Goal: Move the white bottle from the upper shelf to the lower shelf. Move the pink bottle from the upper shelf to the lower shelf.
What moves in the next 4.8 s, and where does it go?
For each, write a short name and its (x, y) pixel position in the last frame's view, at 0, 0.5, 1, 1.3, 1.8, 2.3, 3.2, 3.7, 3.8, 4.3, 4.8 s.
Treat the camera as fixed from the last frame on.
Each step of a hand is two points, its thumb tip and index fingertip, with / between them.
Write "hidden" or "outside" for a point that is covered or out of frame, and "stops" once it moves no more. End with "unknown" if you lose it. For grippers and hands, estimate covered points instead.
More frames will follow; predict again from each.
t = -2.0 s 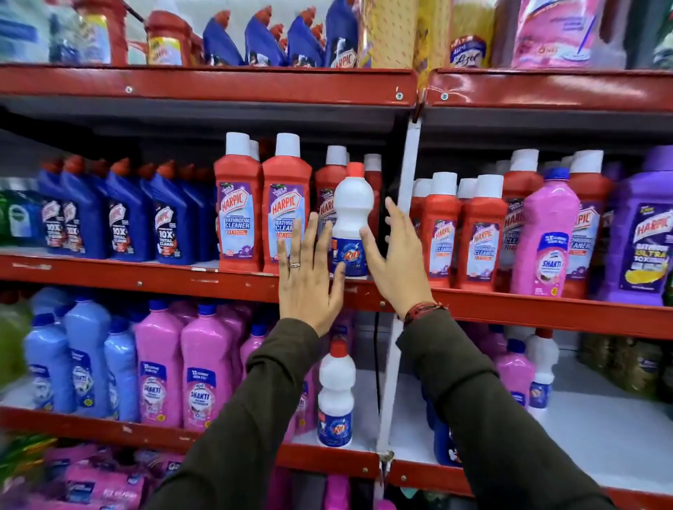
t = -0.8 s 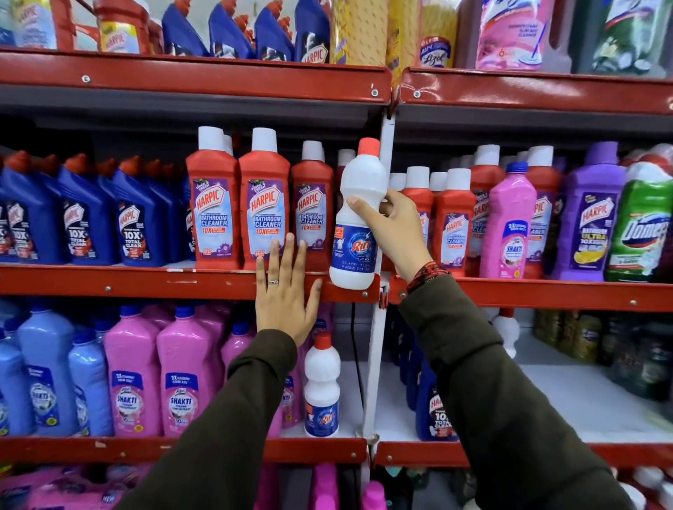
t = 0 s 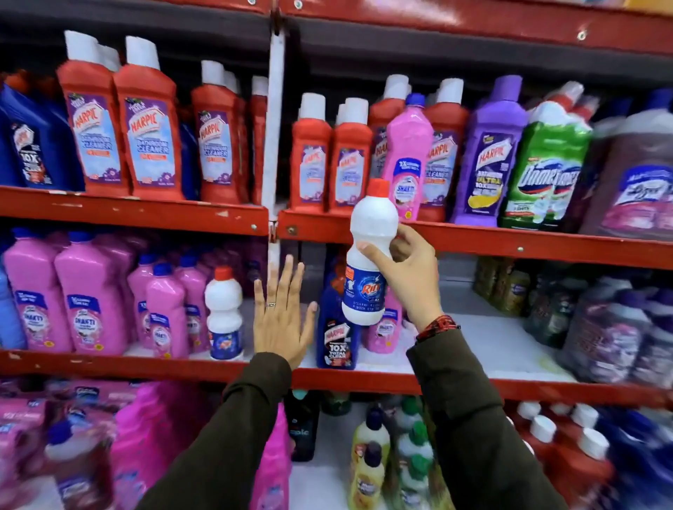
white bottle with red cap: (370, 252) (426, 308) (438, 303) (435, 307) stops
white bottle with red cap: (224, 313) (224, 313) (224, 313) (224, 313) (224, 313) (224, 313) (216, 311) (212, 301) (214, 305) (310, 320) (401, 314)
left hand: (310, 303)/(297, 266) (340, 359)/(305, 333) (337, 364)/(304, 339) (337, 364)/(304, 337) (336, 363)/(303, 336) (309, 352)/(290, 314) (223, 378)/(205, 343) (230, 385)/(204, 345) (227, 386)/(203, 343) (290, 390)/(279, 348) (302, 384)/(277, 354)
right hand: (363, 245)/(379, 228) (420, 315)/(437, 290) (433, 308)/(447, 291) (430, 310)/(444, 293) (431, 310)/(457, 289) (364, 309)/(379, 283) (206, 313)/(230, 292) (211, 304)/(235, 280) (214, 306)/(237, 280) (311, 321)/(332, 295) (394, 312)/(418, 292)

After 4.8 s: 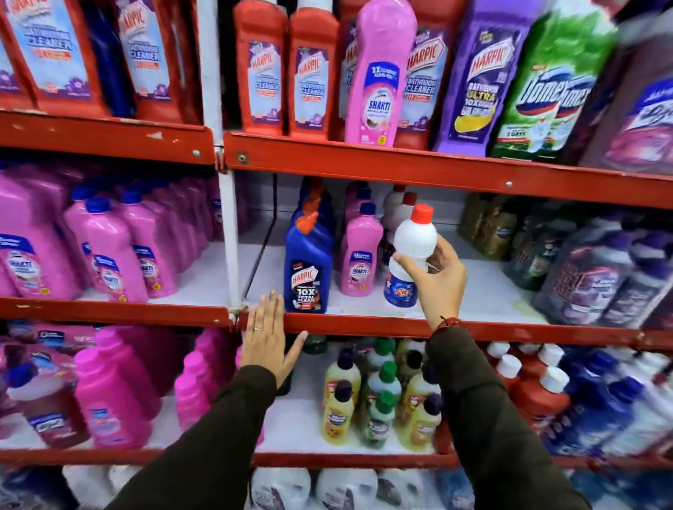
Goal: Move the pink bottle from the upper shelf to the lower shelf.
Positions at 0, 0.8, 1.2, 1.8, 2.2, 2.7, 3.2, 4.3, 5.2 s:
white bottle with red cap: (410, 257) (486, 268) stops
pink Shakti bottle with blue cap: (380, 69) (380, 69) (380, 69) (380, 69) (417, 77) (433, 51) (427, 119) (399, 267) (395, 266)
left hand: (303, 327)/(277, 298) (340, 327)/(308, 297) (343, 323)/(312, 290) (363, 204)/(336, 155) (364, 171)/(334, 122) (366, 173)/(333, 122) (355, 196)/(330, 147) (337, 322)/(309, 293) (332, 298)/(310, 274)
right hand: (399, 255)/(424, 234) (445, 268)/(462, 247) (454, 261)/(479, 241) (437, 156)/(467, 120) (413, 89)/(428, 77) (433, 53)/(434, 56) (435, 124)/(429, 122) (404, 277)/(408, 259) (405, 276)/(407, 258)

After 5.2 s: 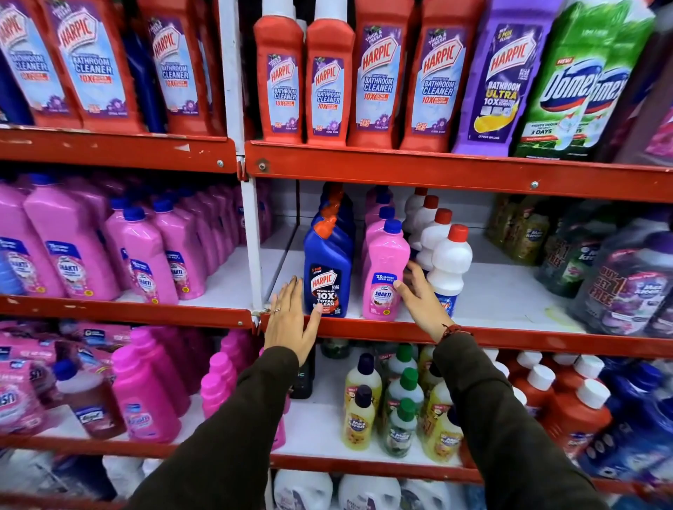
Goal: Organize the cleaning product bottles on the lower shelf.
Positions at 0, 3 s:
white bottle with red cap: (448, 271) (489, 283)
left hand: (318, 303)/(297, 277) (369, 290)/(370, 279)
right hand: (394, 281)/(399, 262) (450, 291)/(436, 290)

